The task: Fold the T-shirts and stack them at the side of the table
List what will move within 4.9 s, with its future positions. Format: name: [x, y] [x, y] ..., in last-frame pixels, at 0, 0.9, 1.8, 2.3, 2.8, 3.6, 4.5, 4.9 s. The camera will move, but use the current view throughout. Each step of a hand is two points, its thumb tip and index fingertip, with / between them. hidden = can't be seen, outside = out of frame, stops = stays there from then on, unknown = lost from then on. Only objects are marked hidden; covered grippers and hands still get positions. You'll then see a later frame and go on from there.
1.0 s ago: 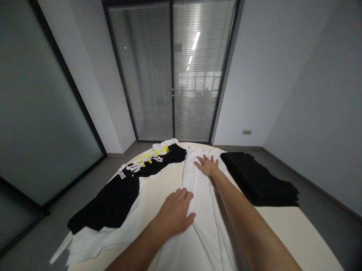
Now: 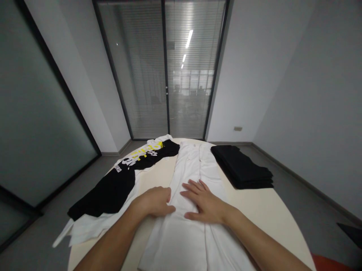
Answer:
plain white T-shirt: [195, 202] [196, 204] [198, 208] [199, 211] [200, 212] [201, 210] [203, 210] [204, 210]
left hand: [171, 209]/[168, 204] [174, 203]/[174, 201] [173, 234]/[182, 227] [183, 246]/[185, 244] [189, 259]/[194, 252] outside/[201, 268] outside outside
right hand: [186, 219]/[181, 193] [190, 246]/[181, 206] [192, 200]/[186, 193] [189, 200]/[180, 194] [191, 199]/[184, 199] [198, 211]/[190, 208] [208, 194]/[200, 194] [214, 191]/[213, 191]

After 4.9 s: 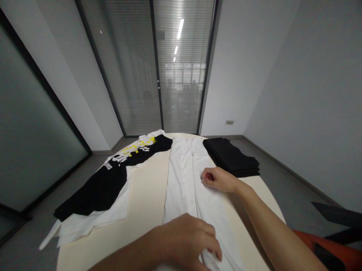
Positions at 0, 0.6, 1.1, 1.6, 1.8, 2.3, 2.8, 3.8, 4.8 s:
left hand: outside/[216, 262] outside/[218, 264] [217, 262]/[228, 264] outside/[218, 269] outside/[223, 269] outside/[227, 270] outside [184, 210]/[189, 212] [188, 223]/[193, 223]
right hand: [204, 181]/[204, 181] [204, 180]/[204, 181] [205, 178]/[205, 179] [205, 178]/[205, 180] [205, 177]/[205, 178] [204, 176]/[203, 177] [204, 177]/[202, 176] [195, 179]/[192, 179] [190, 181]/[187, 180]

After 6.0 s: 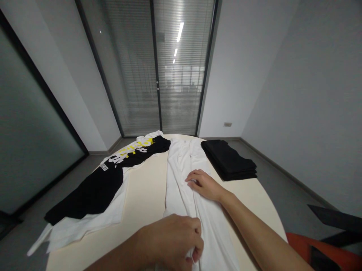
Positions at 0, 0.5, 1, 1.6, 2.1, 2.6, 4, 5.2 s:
left hand: [189, 266]/[193, 263] outside outside [174, 185]/[179, 182] [170, 185]/[174, 173] [173, 187]/[176, 176] [193, 254]/[205, 212] [202, 246]/[203, 243]
right hand: [189, 183]/[186, 183] [189, 187]/[184, 180] [190, 194]/[187, 193] [186, 173]/[186, 176] [185, 166]/[186, 168] [187, 178]/[185, 168] [188, 186]/[183, 181] [196, 175]/[189, 176]

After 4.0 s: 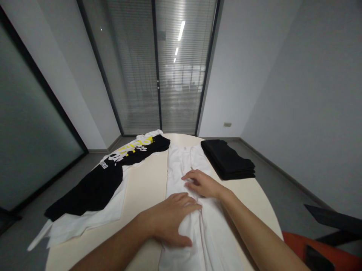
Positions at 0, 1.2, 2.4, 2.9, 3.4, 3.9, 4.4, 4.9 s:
plain white T-shirt: [194, 205] [194, 205] [194, 206] [193, 205] [190, 201] [189, 200] [189, 200] [189, 197]
left hand: [191, 250]/[203, 210] [199, 242]/[201, 239] [198, 218]/[200, 194] [193, 208]/[194, 188] [184, 195]/[184, 180] [184, 197]/[184, 179] [184, 203]/[187, 181] [186, 204]/[187, 183]
right hand: [186, 184]/[182, 179] [195, 174]/[188, 175] [191, 173]/[187, 166] [189, 170]/[186, 166] [175, 158]/[179, 160] [174, 151]/[177, 149] [178, 155]/[178, 147] [174, 149]/[174, 145]

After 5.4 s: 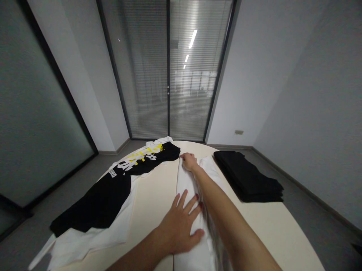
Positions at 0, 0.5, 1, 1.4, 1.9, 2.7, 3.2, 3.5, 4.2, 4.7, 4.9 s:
plain white T-shirt: [204, 216] [206, 219] [209, 224] [209, 226] [209, 228] [207, 223] [204, 220] [206, 228] [209, 233] [211, 236] [216, 243]
left hand: [204, 235]/[203, 206] [202, 236]/[205, 205] [216, 244]/[225, 241] [224, 252]/[224, 252] outside/[230, 244] [213, 262]/[218, 227] [206, 250]/[212, 216] [206, 245]/[212, 218] outside outside outside
right hand: [185, 161]/[180, 157] [200, 162]/[204, 162] [205, 162]/[206, 163] [204, 167]/[202, 165] [204, 169]/[202, 165] [189, 170]/[197, 164] [193, 164]/[197, 158] [206, 181]/[205, 180] [208, 202]/[206, 189] [210, 212]/[209, 212] [218, 240]/[218, 243]

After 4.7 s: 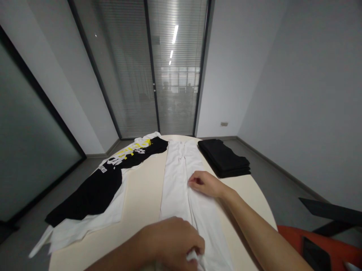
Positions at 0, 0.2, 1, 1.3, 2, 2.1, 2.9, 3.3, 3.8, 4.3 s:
plain white T-shirt: [189, 199] [190, 200] [187, 189] [187, 187] [189, 198] [188, 200] [190, 205] [189, 196] [188, 211] [189, 211]
left hand: [194, 270]/[197, 263] [189, 234]/[188, 233] [189, 192]/[184, 191] [185, 189]/[183, 185] [174, 232]/[179, 214] [175, 229]/[177, 218] [176, 215]/[181, 205] [174, 184]/[175, 182] [178, 193]/[179, 192] [176, 190]/[176, 183]
right hand: [189, 184]/[190, 186] [191, 198]/[194, 203] [190, 202]/[186, 193] [188, 188]/[189, 188] [191, 201]/[195, 202] [192, 204]/[196, 205] [191, 191]/[193, 192] [188, 175]/[187, 176] [189, 185]/[190, 188] [190, 181]/[190, 182]

